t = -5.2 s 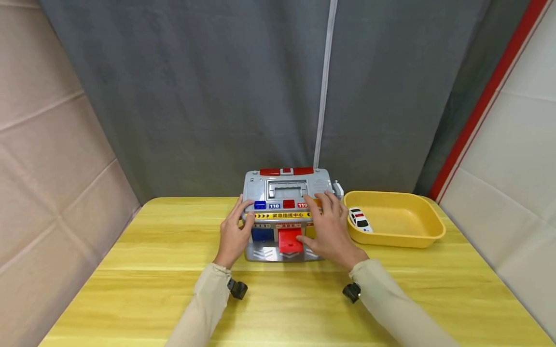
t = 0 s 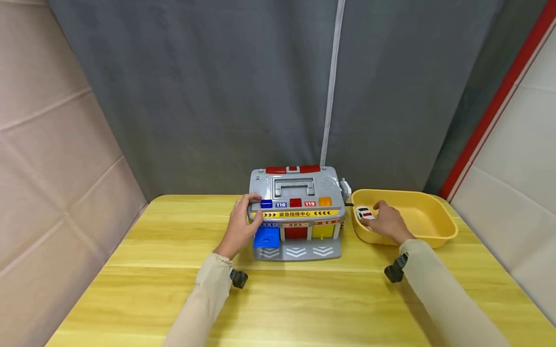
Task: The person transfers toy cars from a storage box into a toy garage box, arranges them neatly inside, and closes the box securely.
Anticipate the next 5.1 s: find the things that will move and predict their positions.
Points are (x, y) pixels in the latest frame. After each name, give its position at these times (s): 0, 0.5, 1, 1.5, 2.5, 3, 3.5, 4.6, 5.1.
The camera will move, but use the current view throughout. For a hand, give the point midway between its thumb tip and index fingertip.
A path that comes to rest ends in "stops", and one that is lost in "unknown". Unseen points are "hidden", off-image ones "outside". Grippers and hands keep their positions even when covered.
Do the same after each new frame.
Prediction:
white toy police car: (367, 216) (366, 215) (365, 216) (369, 219) (376, 212) (374, 222) (363, 244) (319, 259) (298, 262)
right hand: (371, 217) (370, 218) (370, 220) (371, 214) (375, 211) (372, 225) (363, 251) (320, 266) (299, 271)

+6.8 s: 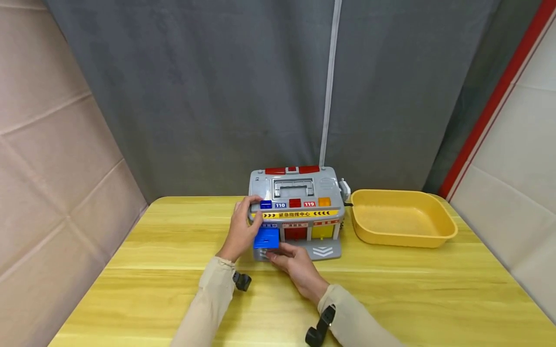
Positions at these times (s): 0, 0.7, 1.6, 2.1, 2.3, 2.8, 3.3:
left hand: (261, 206) (262, 207) (264, 219) stops
right hand: (270, 251) (285, 248) (332, 206) stops

